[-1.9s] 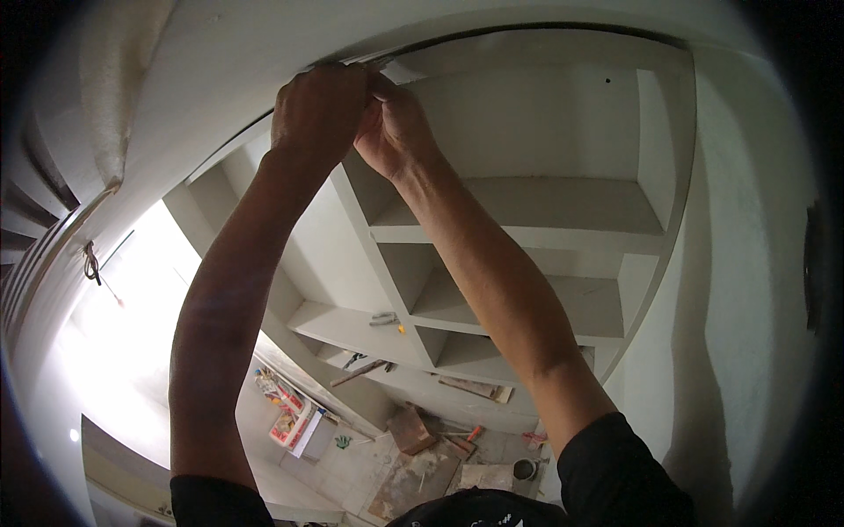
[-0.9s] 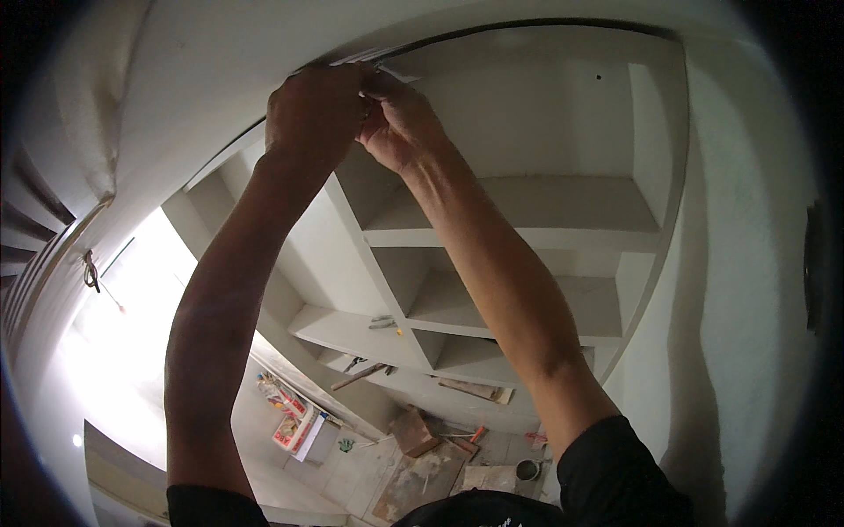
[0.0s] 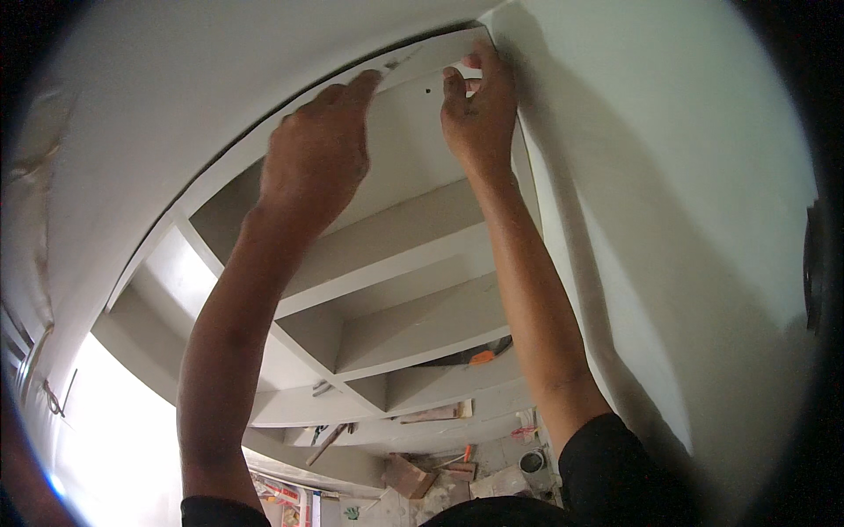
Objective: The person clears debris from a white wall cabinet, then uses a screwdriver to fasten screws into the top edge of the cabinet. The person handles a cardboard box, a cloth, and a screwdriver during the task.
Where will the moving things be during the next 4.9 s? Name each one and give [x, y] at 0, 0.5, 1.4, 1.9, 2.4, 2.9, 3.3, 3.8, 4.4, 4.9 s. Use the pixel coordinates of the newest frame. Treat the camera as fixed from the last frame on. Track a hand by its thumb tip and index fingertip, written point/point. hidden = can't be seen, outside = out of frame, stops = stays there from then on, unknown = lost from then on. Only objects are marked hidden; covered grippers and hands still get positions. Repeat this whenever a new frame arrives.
silver utility knife: [382, 71] [462, 43] [451, 33] [449, 33] [449, 36] [446, 35] [451, 32] [456, 29] [416, 42] [461, 67]
left hand: [357, 113]/[362, 85] [438, 84]/[431, 74] [430, 67]/[427, 69] [436, 68]/[432, 64] [435, 67]/[426, 68] [426, 64]/[424, 63] [433, 58]/[433, 58] [434, 63]/[427, 59] [412, 89]/[404, 73] [467, 88]/[464, 76]
right hand: [450, 70]/[470, 48] [463, 57]/[444, 62] [443, 61]/[433, 63] [452, 63]/[442, 58] [447, 66]/[438, 63] [451, 58]/[441, 65] [448, 57]/[444, 60] [442, 66]/[446, 56] [419, 61]/[405, 72] [461, 63]/[451, 79]

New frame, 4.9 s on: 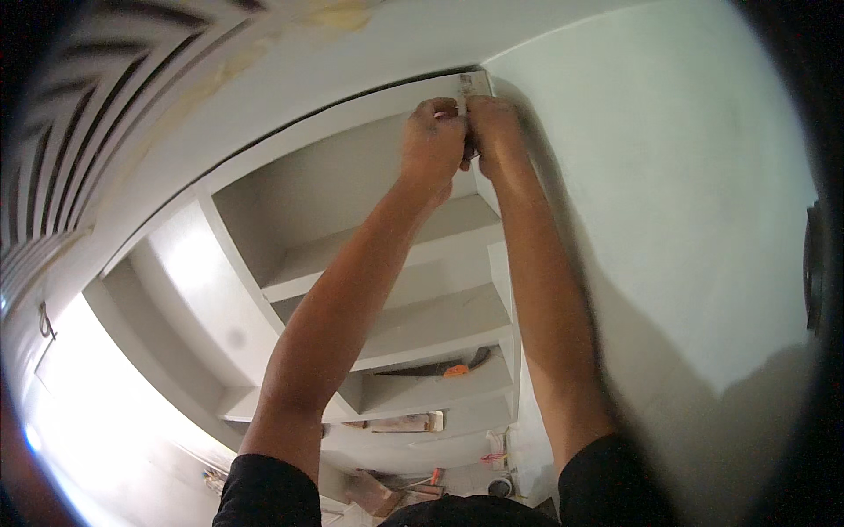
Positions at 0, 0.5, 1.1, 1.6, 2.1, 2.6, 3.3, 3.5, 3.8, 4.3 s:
silver utility knife: [463, 103] [444, 117] [308, 134] [291, 164] [320, 116] [334, 104] [323, 106] [331, 107] [331, 104] [323, 110]
left hand: [465, 120]/[465, 111] [448, 146]/[454, 146] [292, 166]/[293, 144] [278, 194]/[273, 185] [306, 142]/[303, 132] [320, 134]/[316, 128] [311, 134]/[306, 135] [322, 129]/[315, 131] [320, 128]/[311, 131] [312, 135]/[306, 134]
right hand: [464, 100]/[454, 112] [445, 124]/[435, 131] [334, 145]/[327, 158] [284, 164]/[278, 185] [326, 120]/[310, 132] [342, 114]/[324, 122] [331, 116]/[316, 125] [336, 117]/[326, 119] [331, 108]/[315, 119] [325, 113]/[313, 121]

